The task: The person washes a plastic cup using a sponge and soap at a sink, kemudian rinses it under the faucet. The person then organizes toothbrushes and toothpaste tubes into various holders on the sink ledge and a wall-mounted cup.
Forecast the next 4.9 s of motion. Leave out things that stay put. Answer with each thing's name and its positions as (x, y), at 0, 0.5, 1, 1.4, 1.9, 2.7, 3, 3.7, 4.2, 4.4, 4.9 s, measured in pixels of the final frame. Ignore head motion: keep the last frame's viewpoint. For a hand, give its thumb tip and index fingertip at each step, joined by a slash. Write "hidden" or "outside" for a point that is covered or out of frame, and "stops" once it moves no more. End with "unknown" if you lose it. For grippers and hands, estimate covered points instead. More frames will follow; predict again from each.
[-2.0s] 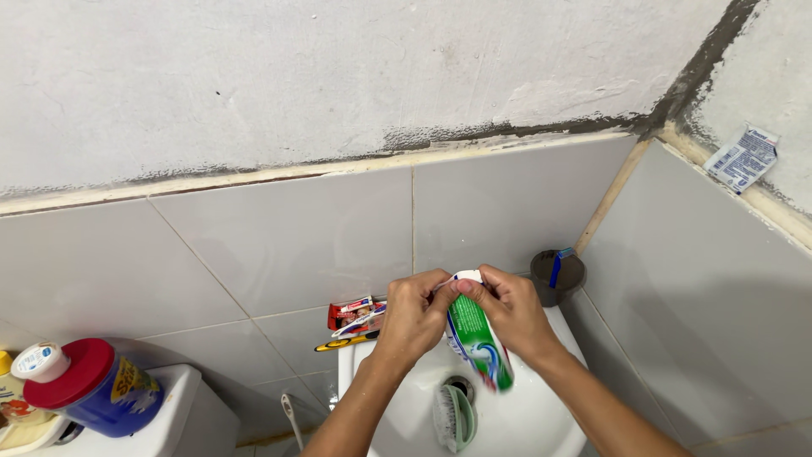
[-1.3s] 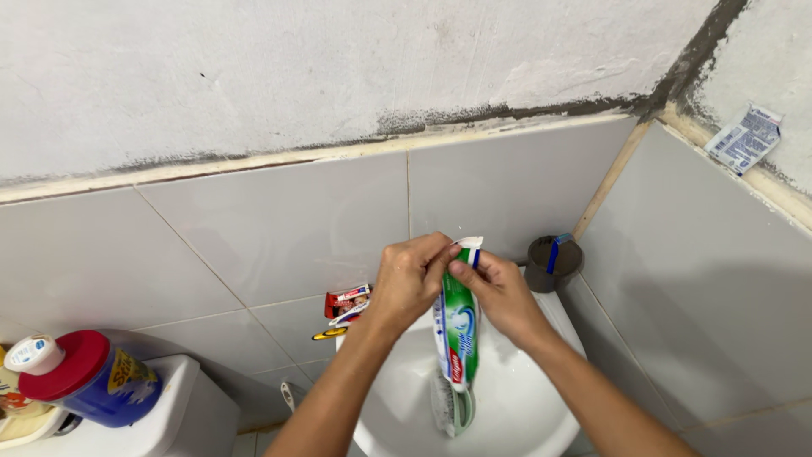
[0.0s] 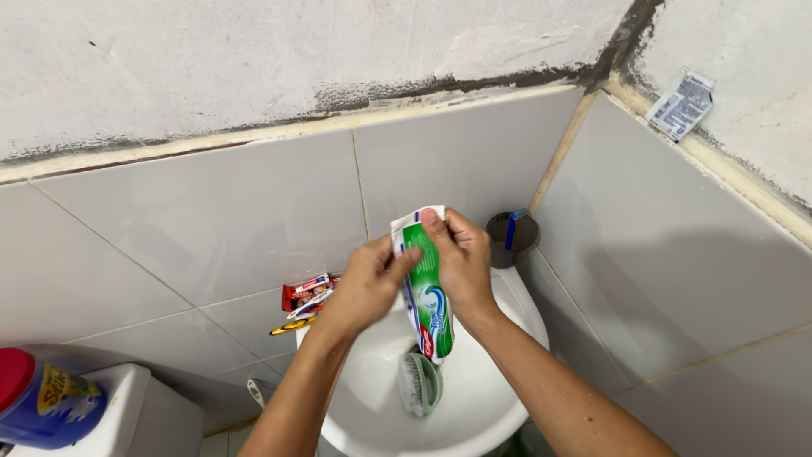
green Colgate toothpaste tube: (428, 288) (424, 293) (424, 279) (418, 267) (405, 263) (412, 278) (410, 267) (420, 286) (391, 314) (370, 326) (387, 316)
left hand: (418, 252)/(421, 255) (410, 227)/(403, 264) (403, 221)/(410, 259) (406, 242)/(406, 265) (394, 215)/(396, 230) (392, 236)/(401, 260) (395, 240)/(395, 267) (404, 271)/(413, 277) (351, 264)/(385, 280) (350, 285)/(368, 290) (373, 283)/(370, 290)
right hand: (429, 212)/(417, 230) (424, 231)/(421, 244) (414, 242)/(412, 244) (417, 233)/(408, 247) (413, 225)/(409, 235) (405, 252)/(400, 252) (407, 238)/(401, 244) (424, 246)/(414, 242) (398, 261)/(375, 261) (389, 275)/(353, 276) (393, 273)/(386, 274)

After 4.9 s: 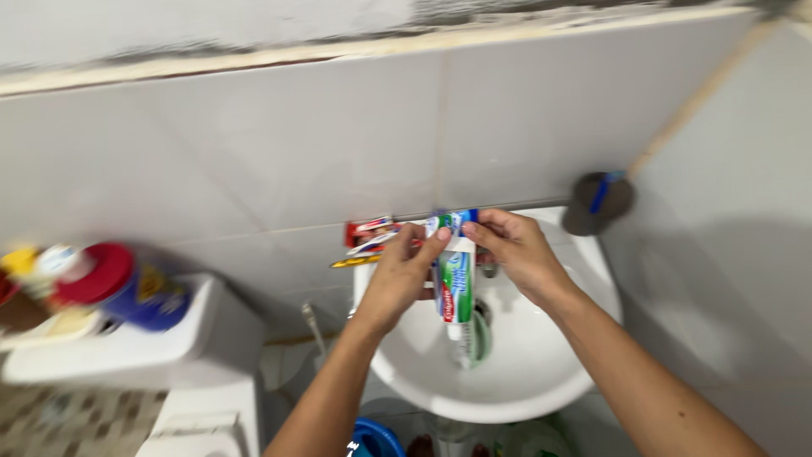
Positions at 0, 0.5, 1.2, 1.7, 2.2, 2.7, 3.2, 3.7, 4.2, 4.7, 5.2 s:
green Colgate toothpaste tube: (454, 269) (514, 257) (503, 240) (473, 253) (475, 238) (499, 239) (490, 263) (497, 246) (518, 240) (496, 284) (486, 290)
left hand: (446, 232)/(438, 239) (508, 255)/(511, 229) (486, 208)/(495, 210) (453, 217)/(460, 214) (464, 193)/(463, 208) (491, 205)/(490, 202) (486, 195)/(468, 219) (489, 208)/(486, 214) (508, 227)/(499, 242) (486, 228)/(493, 226) (477, 213)/(479, 230)
right hand: (467, 224)/(458, 224) (566, 189)/(529, 203) (523, 189)/(525, 200) (489, 210)/(474, 194) (496, 204)/(478, 209) (505, 186)/(507, 191) (493, 191)/(497, 203) (501, 207)/(492, 206) (520, 173)/(518, 205) (505, 216)/(489, 200) (501, 232)/(474, 225)

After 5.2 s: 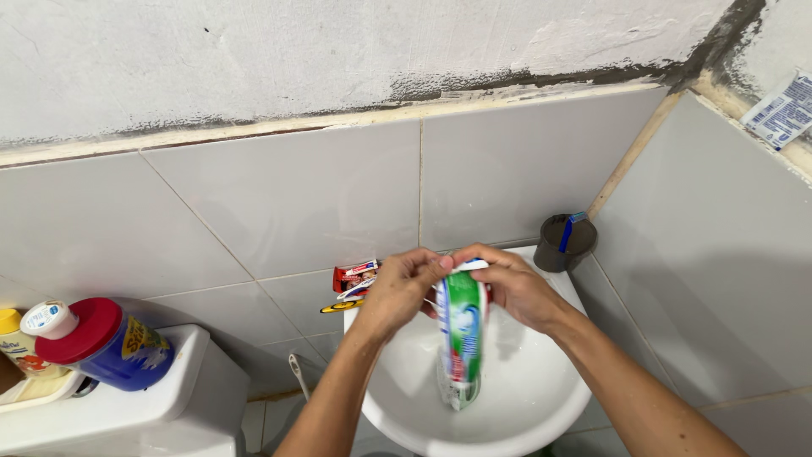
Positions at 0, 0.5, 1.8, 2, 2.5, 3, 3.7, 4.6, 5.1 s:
green Colgate toothpaste tube: (462, 325) (458, 308) (458, 307) (457, 308) (456, 299) (456, 284) (482, 279) (588, 224) (593, 227)
left hand: (450, 256)/(453, 271) (439, 256)/(443, 253) (435, 258)/(450, 267) (426, 255)/(445, 279) (448, 260)/(452, 269) (449, 248)/(447, 257) (472, 260)/(469, 265) (581, 197)/(597, 188) (589, 223)/(597, 213)
right hand: (472, 272)/(449, 267) (457, 246)/(450, 247) (460, 263)/(457, 254) (463, 267)/(457, 256) (465, 275)/(450, 268) (462, 247)/(456, 256) (498, 248)/(491, 250) (596, 249)/(606, 239) (589, 249)/(591, 243)

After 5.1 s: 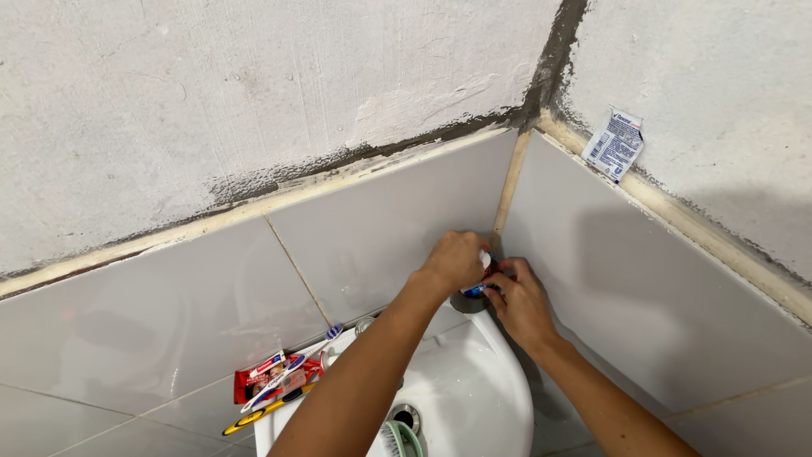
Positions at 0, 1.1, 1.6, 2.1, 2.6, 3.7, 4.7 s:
green Colgate toothpaste tube: (485, 267) (465, 280) stops
yellow and black toothbrush: (269, 409) (269, 409) (269, 409) (289, 404) (273, 429) outside outside
white and purple toothbrush: (289, 369) (289, 369) (289, 369) (304, 361) (315, 392) (391, 454) (381, 456)
left hand: (480, 265)/(486, 252) (428, 298)/(428, 291) (259, 379)/(265, 371) (294, 376)/(297, 369) (330, 414)/(315, 392) (406, 396)/(409, 401) (390, 372)/(403, 374)
right hand: (486, 291)/(486, 284) (468, 293)/(469, 284) (331, 378)/(320, 368) (341, 391)/(343, 373) (349, 393)/(348, 386) (346, 352)/(360, 325) (391, 384)/(385, 389)

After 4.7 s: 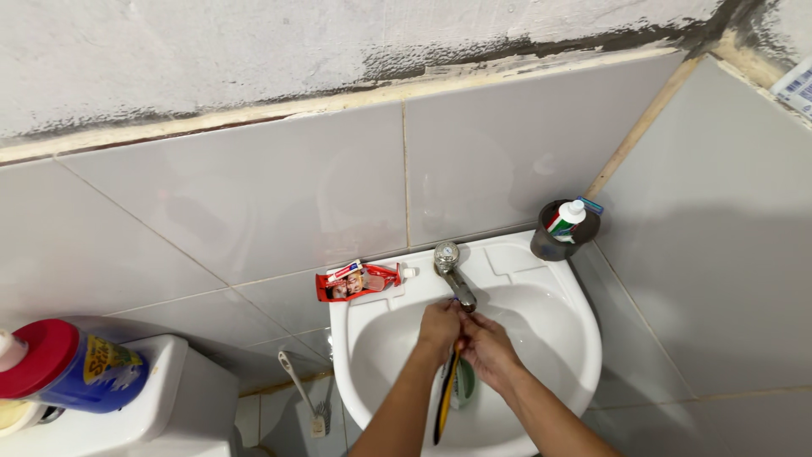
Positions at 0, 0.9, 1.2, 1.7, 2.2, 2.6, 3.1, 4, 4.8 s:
yellow and black toothbrush: (447, 391) (503, 390) (480, 390) (487, 388) (435, 324) (565, 176) (595, 142) (591, 177) (609, 187)
white and purple toothbrush: (444, 374) (440, 377) (455, 364) (472, 379) (427, 307) (549, 176) (589, 144) (580, 184) (597, 193)
left hand: (461, 301)/(472, 306) (460, 327)/(468, 316) (463, 321)/(466, 333) (469, 335)/(471, 328) (436, 285)/(429, 278) (554, 149)/(551, 148) (588, 144)/(588, 134) (581, 185)/(583, 179) (518, 231)/(518, 230)
right hand: (463, 312)/(455, 316) (479, 317)/(474, 312) (467, 310)/(463, 314) (479, 287)/(481, 281) (440, 264)/(449, 249) (575, 235)/(574, 224) (575, 245)/(585, 241) (582, 247)/(592, 243) (532, 253)/(533, 242)

